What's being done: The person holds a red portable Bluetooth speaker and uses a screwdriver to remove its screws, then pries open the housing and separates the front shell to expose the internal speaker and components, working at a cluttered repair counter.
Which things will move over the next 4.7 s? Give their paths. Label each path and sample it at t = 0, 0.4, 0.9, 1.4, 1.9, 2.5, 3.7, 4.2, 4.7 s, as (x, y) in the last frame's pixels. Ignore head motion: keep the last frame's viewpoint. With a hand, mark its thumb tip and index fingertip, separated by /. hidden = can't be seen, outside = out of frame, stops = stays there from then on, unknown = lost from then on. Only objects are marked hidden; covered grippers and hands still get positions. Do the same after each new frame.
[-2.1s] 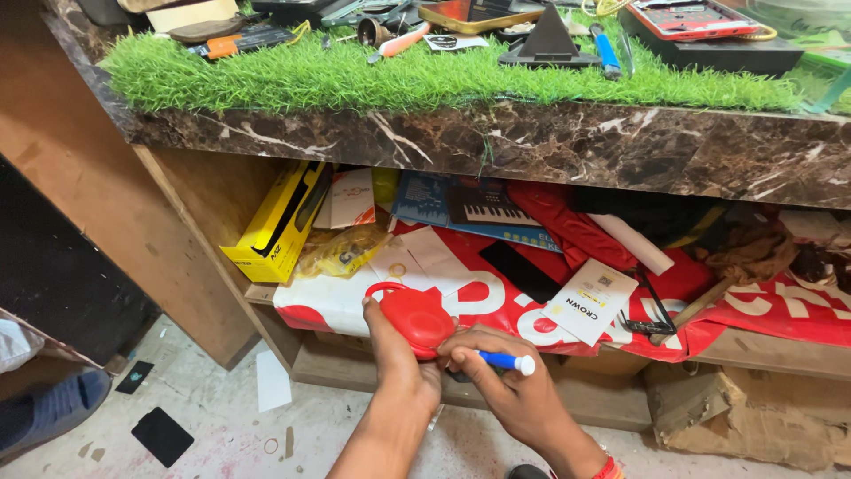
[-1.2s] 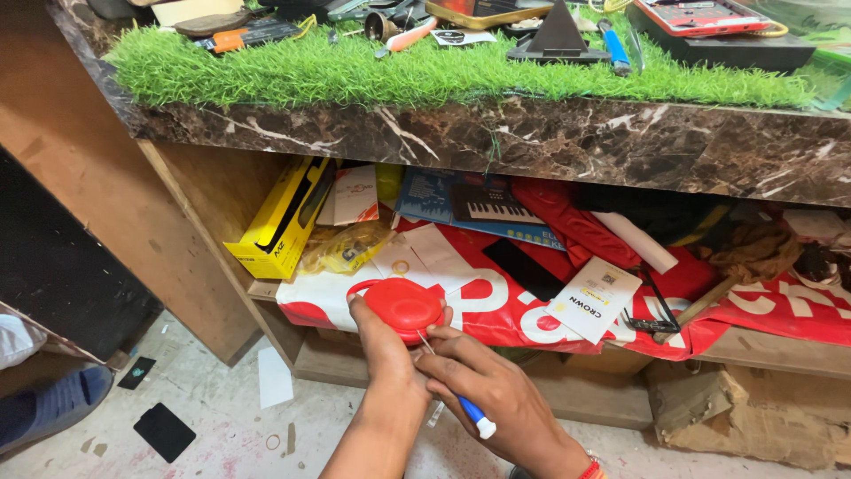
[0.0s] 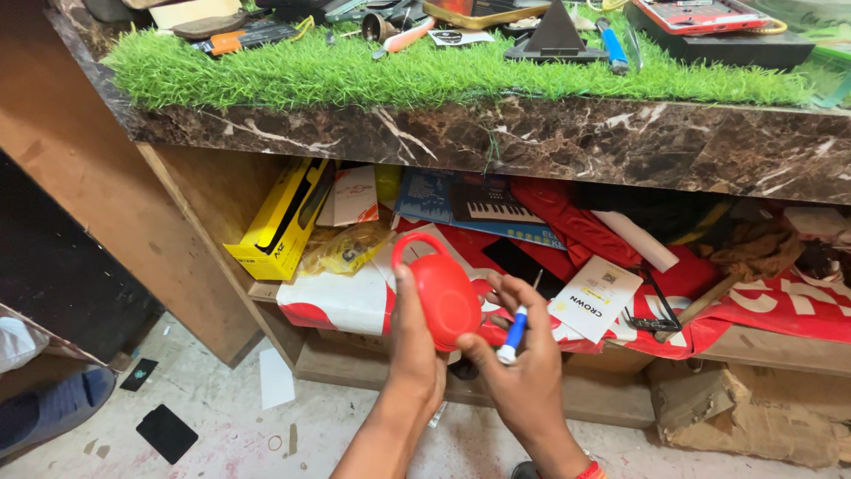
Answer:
red portable speaker body: (436, 295) (376, 286) (320, 266) (241, 247) (84, 207) outside outside outside outside
red speaker front cover: (448, 301) (417, 295) (388, 285) (350, 286) (276, 270) (189, 254) (30, 178) outside (17, 223)
blue and white screwdriver: (516, 329) (426, 316) (374, 291) (277, 251) (115, 214) outside outside outside outside
left hand: (392, 273)/(445, 267) (338, 273)/(373, 252) (279, 241)/(328, 243) (213, 206)/(285, 221) (67, 158)/(150, 183) outside outside outside outside
right hand: (460, 336)/(504, 282) (374, 327)/(420, 273) (312, 306)/(375, 254) (220, 302)/(282, 199) (43, 268)/(121, 162) outside outside outside outside

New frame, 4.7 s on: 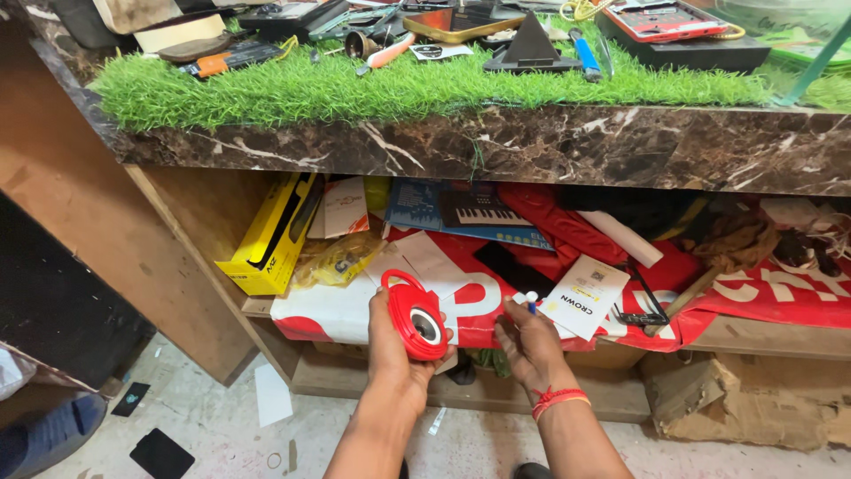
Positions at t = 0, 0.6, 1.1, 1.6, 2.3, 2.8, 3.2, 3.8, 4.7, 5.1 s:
red portable speaker body: (418, 321) (502, 322) (519, 283) (511, 220) (518, 230) (527, 231) (533, 235) stops
red speaker front cover: (492, 286) (567, 271) (583, 211) stops
blue and white screwdriver: (528, 303) (623, 291) (645, 274) (566, 221) (560, 235) (558, 231) (558, 230) (562, 227) (567, 229) (569, 228)
left hand: (376, 285)/(425, 297) (463, 292)/(508, 291) (479, 256)/(522, 255) (489, 209)/(513, 208) (500, 218)/(517, 216) (510, 219)/(528, 219) (517, 222)/(533, 222) (520, 221)/(537, 223) (526, 222)/(530, 226) (526, 221)/(530, 225)
right hand: (503, 286)/(504, 288) (616, 275)/(583, 275) (629, 266)/(622, 268) (561, 219)/(555, 223) (555, 234)/(551, 235) (552, 231)/(551, 226) (553, 231)/(550, 226) (557, 227)/(555, 223) (567, 224)/(563, 234) (562, 232)/(561, 226)

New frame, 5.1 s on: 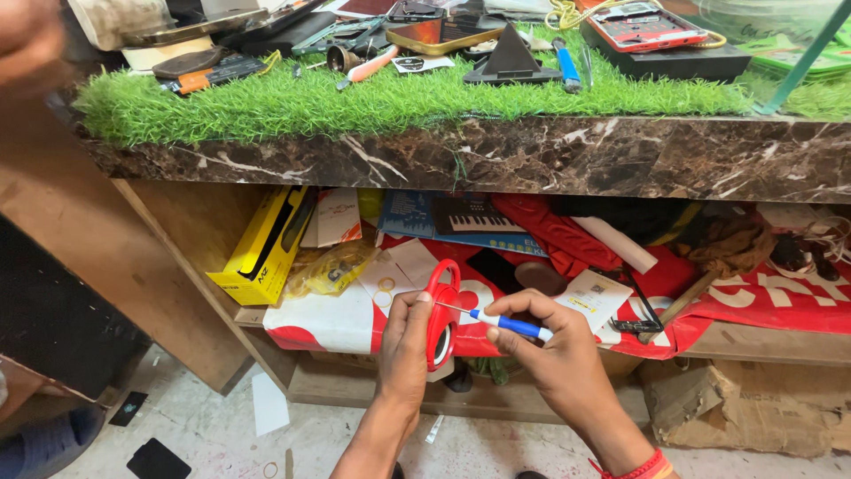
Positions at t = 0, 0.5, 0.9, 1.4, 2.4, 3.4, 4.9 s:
red portable speaker body: (441, 323) (441, 329) (449, 325) (451, 327) (462, 319) (447, 313) (436, 302)
blue and white screwdriver: (509, 323) (513, 331) (514, 325) (513, 327) (526, 321) (502, 317) (506, 296)
left hand: (421, 296)/(435, 300) (413, 298)/(436, 302) (417, 293)/(447, 300) (422, 298)/(446, 299) (441, 290)/(458, 295) (424, 288)/(443, 291) (398, 278)/(443, 272)
right hand: (492, 333)/(491, 316) (490, 336)/(502, 327) (492, 331)/(503, 318) (495, 330)/(507, 320) (508, 322)/(510, 305) (481, 322)/(504, 276) (491, 302)/(506, 284)

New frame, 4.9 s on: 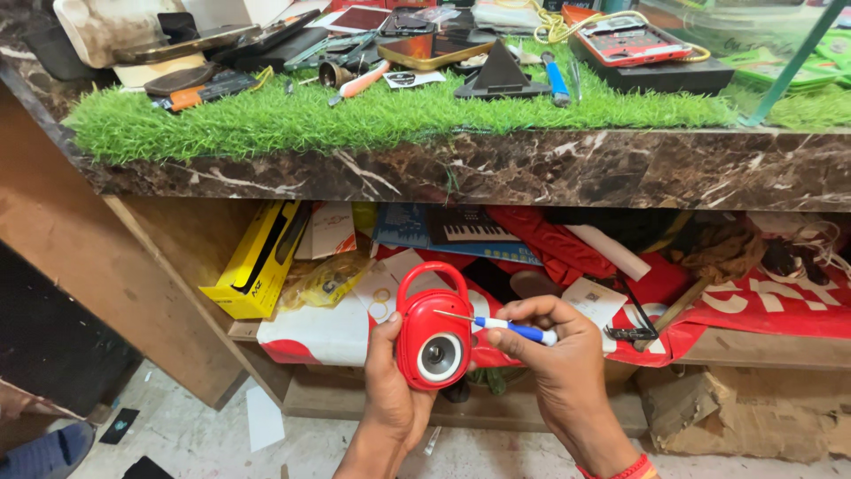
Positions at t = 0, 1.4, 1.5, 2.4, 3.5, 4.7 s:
red portable speaker body: (435, 338) (422, 338) (417, 338) (397, 332) (398, 348) hidden
blue and white screwdriver: (513, 329) (524, 339) (508, 349) (467, 346) (458, 361) (278, 354)
left hand: (392, 312)/(442, 303) (376, 320)/(430, 300) (370, 320)/(424, 301) (355, 316)/(397, 297) (355, 328)/(398, 310) (410, 354)/(441, 315)
right hand: (496, 336)/(512, 315) (510, 343)/(524, 305) (492, 353)/(508, 313) (469, 360)/(460, 301) (458, 364)/(483, 355) (373, 391)/(451, 362)

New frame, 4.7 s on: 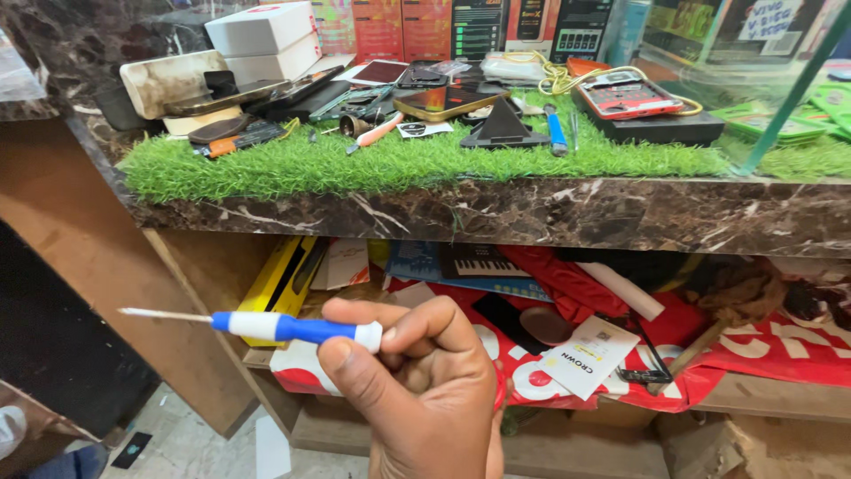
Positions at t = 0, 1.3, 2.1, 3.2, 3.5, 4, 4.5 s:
red portable speaker body: hidden (349, 374) (339, 383) outside outside outside outside
blue and white screwdriver: (286, 327) (492, 369) (448, 325) outside (64, 197) (319, 120) (339, 111)
left hand: (391, 357)/(416, 326) (309, 360)/(355, 338) (344, 382)/(354, 352) outside outside outside outside
right hand: (343, 355)/(396, 341) (461, 369)/(488, 361) (387, 383)/(411, 376) unknown

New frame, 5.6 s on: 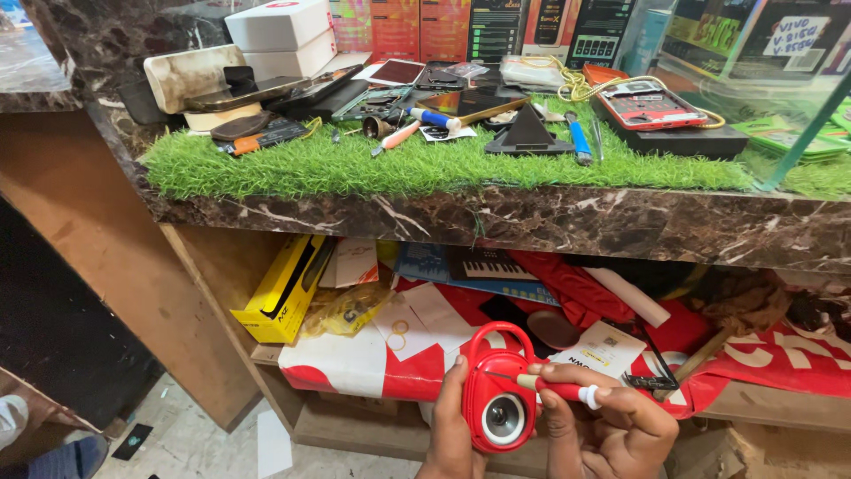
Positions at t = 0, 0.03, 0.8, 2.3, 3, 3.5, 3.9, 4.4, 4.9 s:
red portable speaker body: (500, 400) (501, 400) (499, 406) (504, 415) (504, 419) (496, 416) (501, 414) stops
red and white screwdriver: (556, 389) (557, 388) (547, 394) (546, 381) (548, 385) (541, 385) (550, 379) (538, 375) (547, 381)
right hand: (551, 393)/(611, 389) (551, 393)/(610, 390) (537, 399)/(600, 395) (557, 384)/(586, 384) (562, 386)/(597, 381) (554, 387)/(586, 386) (563, 386)/(595, 379) (556, 383)/(580, 378) (558, 389)/(591, 380)

